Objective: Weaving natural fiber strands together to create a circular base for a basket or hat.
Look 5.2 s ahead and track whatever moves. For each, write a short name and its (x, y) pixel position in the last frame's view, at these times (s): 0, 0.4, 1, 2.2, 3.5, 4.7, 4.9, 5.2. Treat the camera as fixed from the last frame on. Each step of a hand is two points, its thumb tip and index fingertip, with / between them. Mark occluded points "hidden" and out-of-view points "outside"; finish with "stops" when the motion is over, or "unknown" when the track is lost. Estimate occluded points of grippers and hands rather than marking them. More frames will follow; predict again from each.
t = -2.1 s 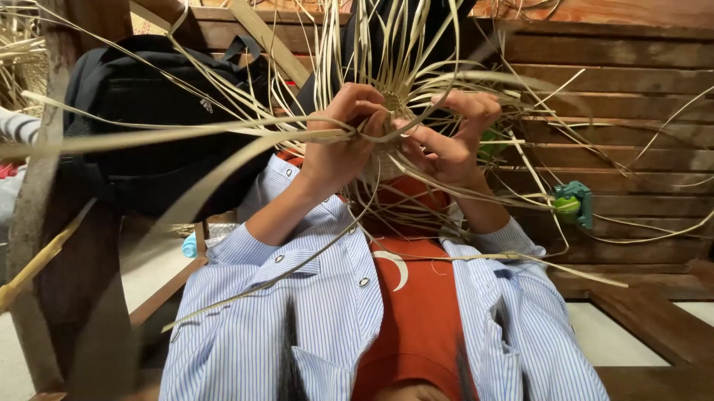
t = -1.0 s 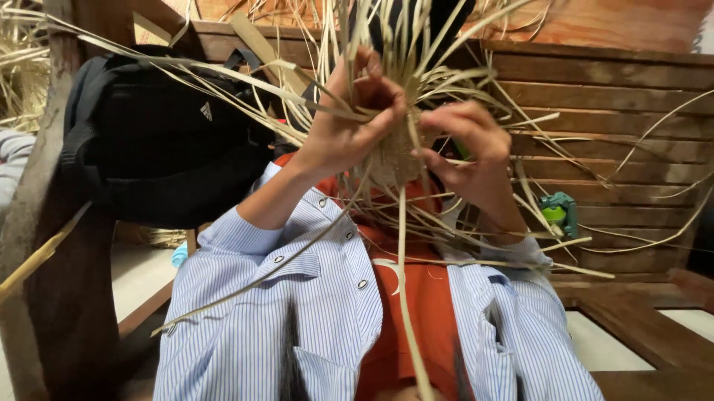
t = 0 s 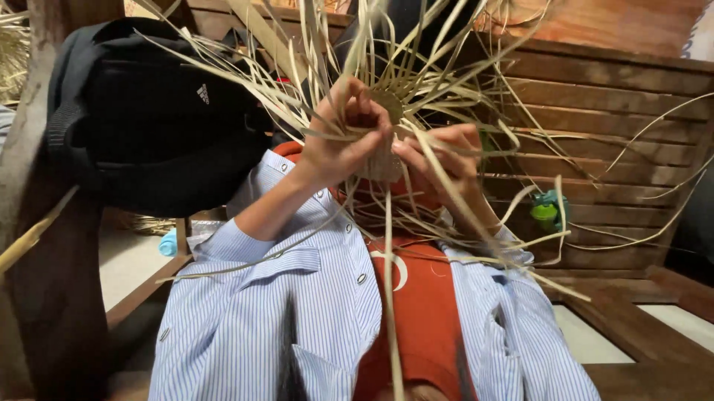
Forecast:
partly woven straw basket with long loose strands: (384, 131) (391, 135) (388, 128) (396, 133) (385, 136) (399, 90) (477, 31) (421, 128)
left hand: (388, 130)/(368, 111) (402, 134)/(389, 109) (394, 117)/(378, 99) (401, 135)/(396, 124) (386, 130)/(376, 134) (418, 59)/(406, 37) (492, 28)/(479, 25) (439, 118)/(433, 86)
right hand: (400, 153)/(393, 149) (411, 120)/(440, 107) (393, 136)/(406, 132) (398, 112)/(398, 107) (404, 141)/(404, 133) (420, 75)/(426, 62) outside (451, 141)/(458, 132)

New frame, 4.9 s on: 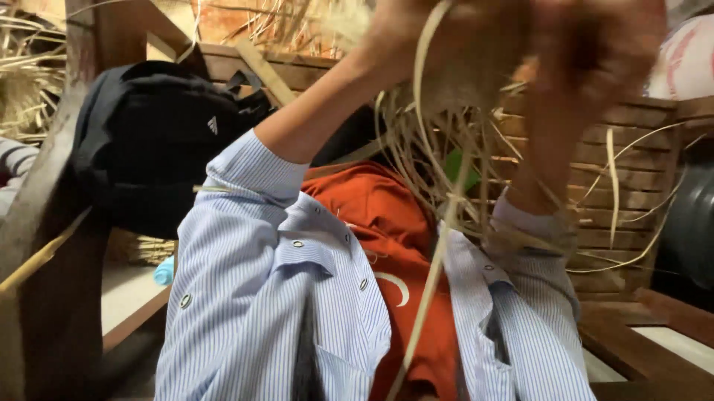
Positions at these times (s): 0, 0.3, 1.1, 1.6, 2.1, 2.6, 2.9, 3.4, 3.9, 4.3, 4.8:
partly woven straw basket with long loose strands: (463, 50) (415, 135) (389, 135) (375, 138) (384, 140) (396, 136) stops
left hand: (476, 48)/(464, 46) (431, 124)/(425, 95) (391, 138)/(386, 130) (378, 132)/(379, 124) (178, 39)/(176, 27) (379, 147)/(397, 123) (402, 146)/(400, 141) (398, 142)/(400, 139) (395, 140)/(394, 137) (396, 138)/(403, 135) (402, 143)/(409, 134)
right hand: (555, 5)/(571, 20) (442, 149)/(449, 140) (417, 181)/(426, 194) (372, 156)/(385, 137) (354, 194)/(346, 196) (365, 190)/(361, 192) (394, 200)/(382, 190) (406, 185)/(411, 192) (423, 129)/(420, 116) (418, 124)/(417, 124) (407, 142)/(421, 148)

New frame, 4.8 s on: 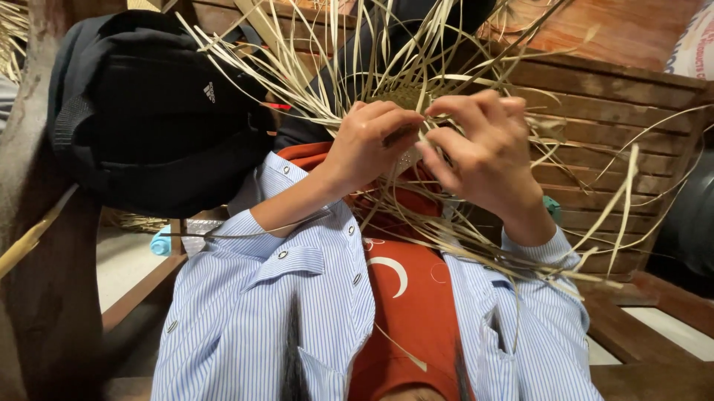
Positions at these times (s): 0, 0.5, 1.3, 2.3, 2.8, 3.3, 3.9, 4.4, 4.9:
left hand: (413, 131)/(423, 123) (410, 131)/(391, 132) (396, 119)/(387, 121) (405, 131)/(392, 116) (406, 146)/(416, 135) (409, 135)/(415, 129) (409, 135)/(415, 127) (397, 131)/(400, 125) (398, 142)/(393, 131)
right hand: (421, 132)/(435, 139) (410, 113)/(422, 106) (400, 142)/(392, 145) (415, 133)/(413, 124) (426, 106)/(420, 102) (422, 137)/(427, 146) (419, 138)/(417, 132) (415, 137)/(413, 129) (417, 127)/(414, 121)

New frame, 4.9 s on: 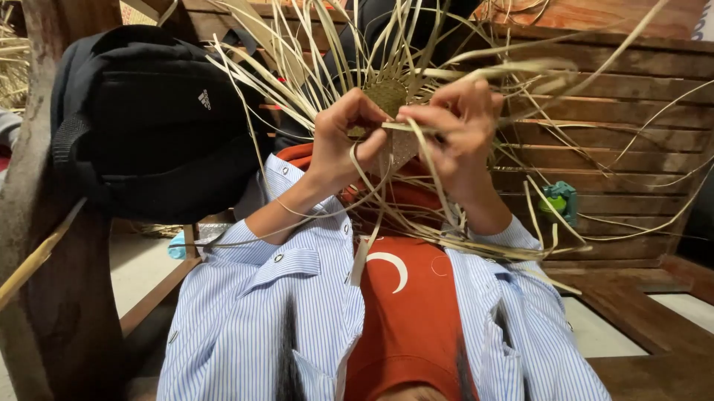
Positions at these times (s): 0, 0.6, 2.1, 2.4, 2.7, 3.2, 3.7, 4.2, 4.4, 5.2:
left hand: (386, 134)/(381, 124) (386, 125)/(371, 116) (398, 125)/(405, 113) (401, 126)/(406, 117) (391, 125)/(399, 116) (389, 124)/(383, 93) (386, 121)/(374, 89) (390, 124)/(372, 97) (389, 122)/(372, 96) (400, 128)/(384, 113)
right hand: (406, 118)/(402, 112) (389, 147)/(387, 142) (401, 130)/(423, 118) (401, 124)/(411, 130) (460, 164)/(452, 179) (409, 117)/(407, 108) (398, 111)/(397, 116) (388, 137)/(393, 133) (399, 140)/(395, 125) (410, 114)/(414, 110)

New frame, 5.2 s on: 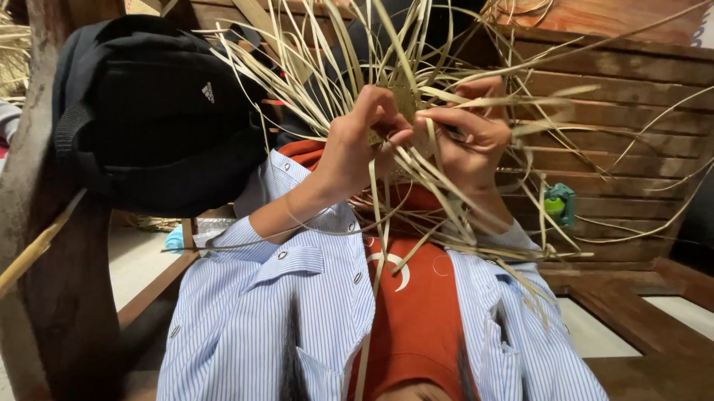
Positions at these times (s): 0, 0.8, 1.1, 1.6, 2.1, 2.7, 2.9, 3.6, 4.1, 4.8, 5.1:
left hand: (406, 129)/(391, 113) (394, 121)/(380, 119) (392, 127)/(401, 124) (398, 127)/(400, 120) (396, 138)/(391, 129) (384, 147)/(382, 127) (387, 147)/(382, 116) (171, 121)/(32, 63) (374, 157)/(384, 156) (390, 102)/(390, 118) (404, 116)/(401, 127)
right hand: (416, 115)/(421, 111) (410, 143)/(411, 146) (405, 145)/(407, 149) (405, 151)/(405, 149) (395, 110)/(390, 107) (398, 124)/(395, 112) (396, 133)/(395, 115) (402, 119)/(422, 108) (406, 138)/(385, 135) (461, 174)/(457, 181) (611, 141)/(615, 145)

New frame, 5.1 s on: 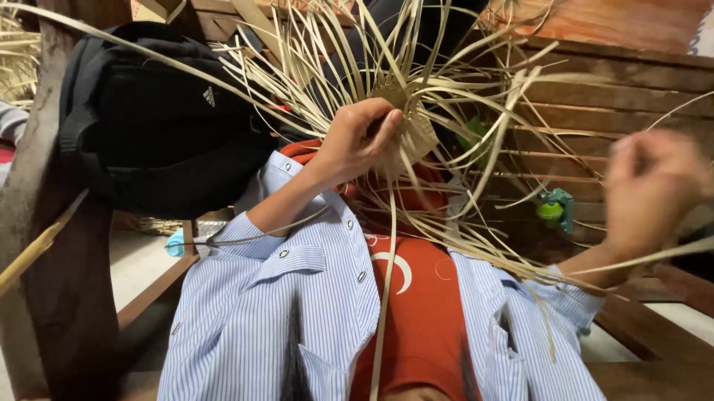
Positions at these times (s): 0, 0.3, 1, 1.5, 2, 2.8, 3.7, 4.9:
left hand: (404, 120)/(401, 130) (405, 129)/(404, 134) (392, 124)/(395, 133) (390, 128)/(389, 139) (391, 135)/(388, 151) (396, 141)/(394, 149) (398, 132)/(394, 134) (390, 121)/(388, 129)
right hand: (607, 148)/(612, 152) (438, 130)/(424, 126) (411, 110)/(413, 118) (399, 147)/(400, 141) (405, 154)/(397, 137) (401, 145)/(409, 137) (400, 126)/(406, 129) (401, 131)/(406, 131)

